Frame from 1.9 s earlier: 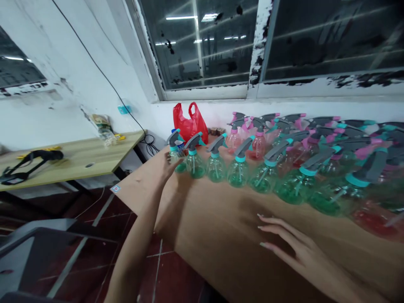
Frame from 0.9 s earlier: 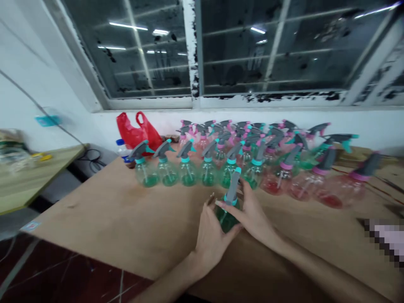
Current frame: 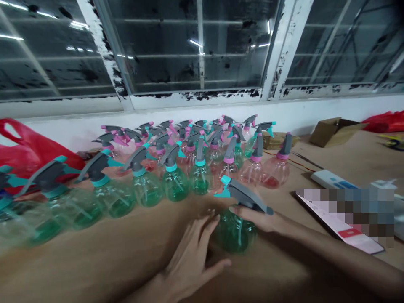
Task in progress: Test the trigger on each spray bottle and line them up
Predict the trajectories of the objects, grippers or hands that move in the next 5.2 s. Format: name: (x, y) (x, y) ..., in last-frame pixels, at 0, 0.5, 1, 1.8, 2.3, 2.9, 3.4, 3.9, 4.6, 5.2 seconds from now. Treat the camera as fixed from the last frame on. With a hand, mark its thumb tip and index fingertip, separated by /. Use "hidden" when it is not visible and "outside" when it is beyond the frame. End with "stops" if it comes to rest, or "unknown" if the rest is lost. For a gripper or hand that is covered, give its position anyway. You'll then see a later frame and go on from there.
left hand: (227, 260)/(219, 218) (211, 246)/(205, 212) (210, 244)/(207, 213) (211, 244)/(208, 216) (212, 245)/(208, 219) stops
right hand: (234, 208)/(224, 201) (223, 199)/(227, 204) (221, 208)/(215, 190) (225, 214)/(217, 192) (225, 201)/(225, 201) (224, 207)/(218, 191) (223, 207)/(218, 191) (224, 204)/(222, 199) (222, 205)/(216, 187) (222, 207)/(214, 186)

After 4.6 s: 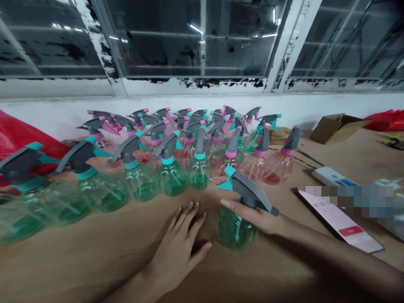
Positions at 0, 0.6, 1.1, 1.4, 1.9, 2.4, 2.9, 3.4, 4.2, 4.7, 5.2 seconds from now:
left hand: (209, 244)/(206, 216) (209, 243)/(206, 216) (209, 243)/(206, 215) (208, 243)/(206, 216) (209, 243)/(206, 216) (209, 244)/(206, 217) (208, 243)/(206, 216) (207, 243)/(206, 217) (208, 242)/(206, 215) (193, 273)/(182, 230) unknown
right hand: (224, 203)/(217, 183) (223, 205)/(215, 182) (221, 204)/(221, 193) (222, 202)/(223, 200) (223, 205)/(216, 186) (223, 205)/(216, 188) unknown

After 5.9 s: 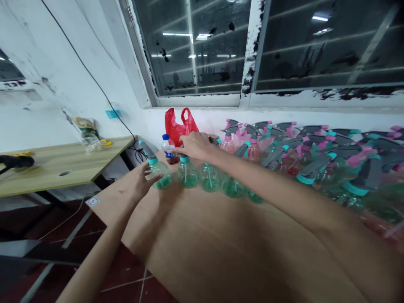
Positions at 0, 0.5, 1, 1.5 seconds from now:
green spray bottle with grey and teal trigger: (158, 169) (166, 167) (172, 165) (176, 162)
green spray bottle with grey and teal trigger: (187, 169) (186, 171) (210, 199) (298, 255)
left hand: (161, 172)/(155, 164) (168, 166)/(167, 161) (174, 169)/(163, 157) (296, 273)/(283, 223)
right hand: (169, 150)/(183, 147) (174, 146)/(181, 147) (198, 173)/(208, 173) (369, 256)/(354, 252)

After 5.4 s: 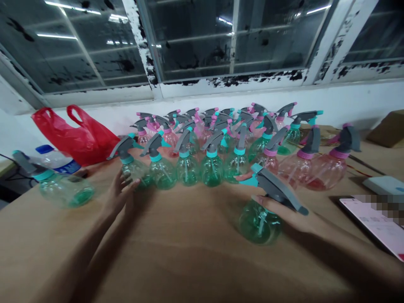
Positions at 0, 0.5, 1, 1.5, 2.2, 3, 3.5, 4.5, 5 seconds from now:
green spray bottle with grey and teal trigger: hidden (262, 210) (257, 210) (252, 210) (252, 210) (252, 211) (256, 218) stops
left hand: (139, 177)/(129, 167) (140, 189)/(117, 179) (226, 233)/(228, 206) stops

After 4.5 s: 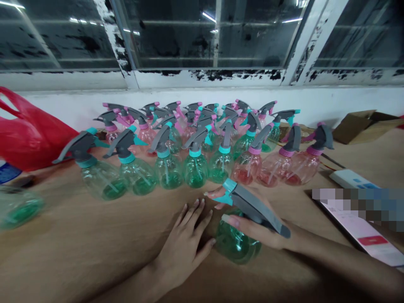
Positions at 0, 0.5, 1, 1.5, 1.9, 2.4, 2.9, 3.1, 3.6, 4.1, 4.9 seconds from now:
green spray bottle with grey and teal trigger: (241, 228) (240, 228) (242, 230) (241, 214) (243, 214) (242, 214) (240, 205) (242, 211) (241, 211) (241, 211) (243, 216)
right hand: (226, 223)/(213, 199) (226, 222)/(213, 198) (227, 220)/(227, 219) (228, 199)/(221, 183) (228, 200)/(221, 183) (229, 201)/(222, 183) (229, 189)/(225, 190) (228, 191)/(224, 192) (229, 199)/(220, 183) (229, 199)/(220, 184) (230, 207)/(220, 186)

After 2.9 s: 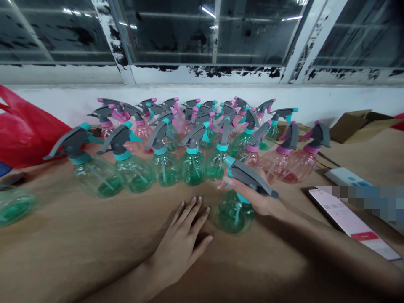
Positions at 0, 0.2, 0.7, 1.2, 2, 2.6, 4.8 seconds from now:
green spray bottle with grey and teal trigger: (11, 203) (11, 203) (11, 203) (11, 203) (11, 203) (11, 203) (7, 195)
green spray bottle with grey and teal trigger: (237, 203) (239, 209) (238, 209) (238, 209) (240, 214) (200, 230) (36, 191)
left hand: (210, 237)/(210, 211) (210, 236)/(210, 211) (210, 236)/(211, 210) (209, 236)/(211, 210) (207, 238)/(209, 209) (205, 279)/(185, 222) outside
right hand: (226, 187)/(222, 188) (225, 190)/(221, 190) (226, 197)/(217, 182) (226, 197)/(217, 182) (227, 205)/(217, 184) (171, 226)/(167, 203) outside/(20, 182)

